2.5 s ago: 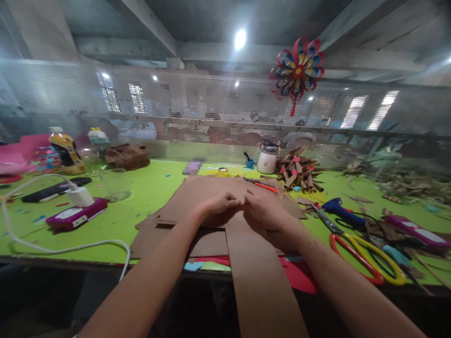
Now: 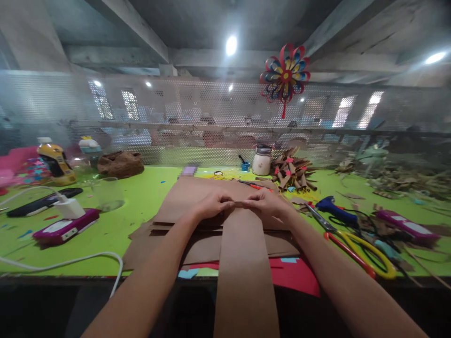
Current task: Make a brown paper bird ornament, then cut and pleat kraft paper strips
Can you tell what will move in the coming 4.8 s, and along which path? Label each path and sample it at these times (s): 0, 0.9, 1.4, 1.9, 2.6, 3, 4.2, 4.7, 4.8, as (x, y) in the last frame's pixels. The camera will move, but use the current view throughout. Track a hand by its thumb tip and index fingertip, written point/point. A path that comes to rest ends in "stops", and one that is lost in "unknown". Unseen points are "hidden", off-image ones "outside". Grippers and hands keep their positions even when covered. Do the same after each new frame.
brown kraft paper strip: (245, 270) (239, 268) (226, 262) (285, 270) (236, 281) (240, 277) (233, 273) (236, 272) (238, 271)
left hand: (236, 205)/(233, 212) (231, 201)/(228, 206) (237, 200)/(240, 200) (234, 196)/(237, 200) unknown
right hand: (244, 204)/(248, 211) (247, 200)/(250, 206) (243, 204)/(236, 199) (237, 209)/(233, 213) (243, 213)/(240, 214) (242, 211)/(238, 212) (244, 212)/(246, 218) stops

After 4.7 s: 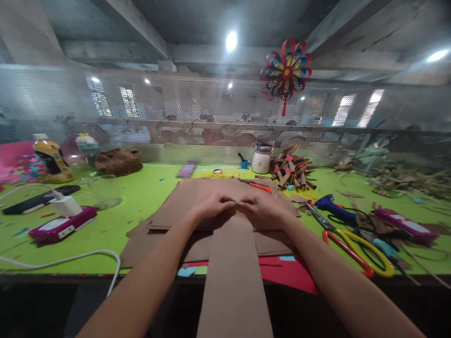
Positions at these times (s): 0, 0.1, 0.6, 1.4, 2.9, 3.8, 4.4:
brown kraft paper strip: (235, 270) (236, 269) (235, 261) (247, 275) (233, 267) (231, 275) (239, 273)
left hand: (236, 206)/(237, 210) (236, 205)/(236, 210) (236, 205)/(235, 212) (230, 209)/(227, 213) (230, 187)/(237, 196) (226, 206)/(231, 209) (237, 207)/(231, 215)
right hand: (239, 206)/(243, 215) (238, 206)/(244, 216) (240, 206)/(243, 212) (244, 207)/(251, 213) (241, 206)/(244, 212) (245, 209)/(239, 208) (238, 206)/(234, 208)

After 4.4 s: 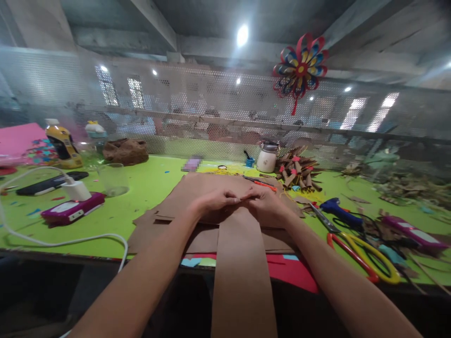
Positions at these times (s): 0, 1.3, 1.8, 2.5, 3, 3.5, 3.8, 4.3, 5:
brown kraft paper strip: (242, 267) (239, 257) (242, 259) (236, 261) (243, 263) (238, 262) (236, 260) (228, 253) (240, 266)
left hand: (243, 203)/(236, 210) (241, 198)/(245, 199) (243, 199)/(244, 204) (239, 199)/(232, 208) (233, 197)/(226, 204) (237, 199)/(232, 204) (236, 198)/(230, 203) (240, 201)/(244, 201) (242, 203)/(241, 203)
right hand: (244, 202)/(239, 204) (248, 197)/(248, 205) (245, 200)/(241, 200) (247, 201)/(254, 208) (253, 196)/(260, 205) (249, 199)/(251, 204) (251, 199)/(252, 204) (249, 203)/(240, 195) (245, 202)/(245, 206)

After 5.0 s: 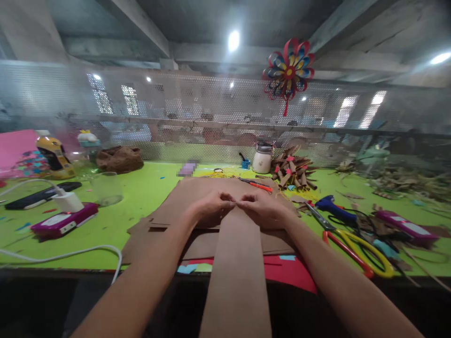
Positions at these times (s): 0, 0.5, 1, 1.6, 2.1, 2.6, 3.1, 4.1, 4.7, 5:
left hand: (237, 206)/(237, 206) (225, 208)/(229, 205) (236, 205)/(232, 212) (238, 206)/(239, 208) (236, 206)/(236, 209) (235, 206)/(236, 208) (237, 205)/(237, 208) (237, 204)/(237, 209) (234, 204)/(237, 206) (233, 204)/(234, 207)

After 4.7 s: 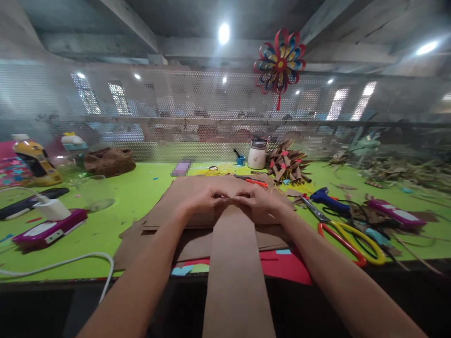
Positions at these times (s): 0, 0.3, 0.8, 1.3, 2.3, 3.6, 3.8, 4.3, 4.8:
brown kraft paper strip: (235, 267) (238, 270) (242, 270) (230, 268) (225, 257) (245, 264) (242, 265) (239, 266) (238, 261)
left hand: (229, 203)/(232, 204) (228, 203)/(230, 205) (229, 201)/(223, 208) (225, 200)/(218, 207) (224, 185)/(232, 192) (230, 202)/(228, 210) (230, 204)/(228, 210) (232, 202)/(231, 208) (230, 201)/(232, 205)
right hand: (235, 201)/(234, 206) (236, 201)/(235, 206) (237, 200)/(241, 206) (244, 198)/(249, 206) (237, 196)/(234, 199) (235, 201)/(228, 200) (237, 207)/(228, 202) (236, 203)/(238, 207) (236, 203)/(236, 205)

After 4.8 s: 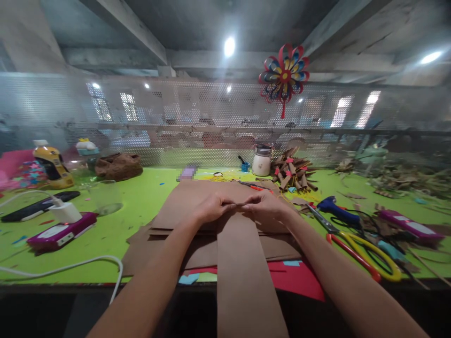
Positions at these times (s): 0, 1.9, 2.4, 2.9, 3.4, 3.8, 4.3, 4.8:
brown kraft paper strip: (245, 270) (235, 273) (235, 264) (226, 261) (231, 268) (245, 271) (244, 276) (246, 276)
left hand: (236, 207)/(238, 211) (231, 211)/(223, 217) (233, 212)/(236, 215) (234, 211)/(235, 209) (226, 209)/(229, 205) (234, 206)/(230, 216) (237, 212)/(238, 215) (239, 211)/(241, 212)
right hand: (243, 210)/(242, 212) (246, 209)/(257, 215) (244, 211)/(235, 206) (239, 210)/(235, 215) (243, 209)/(239, 205) (239, 210)/(235, 209) (245, 215)/(235, 208) (244, 209)/(251, 217)

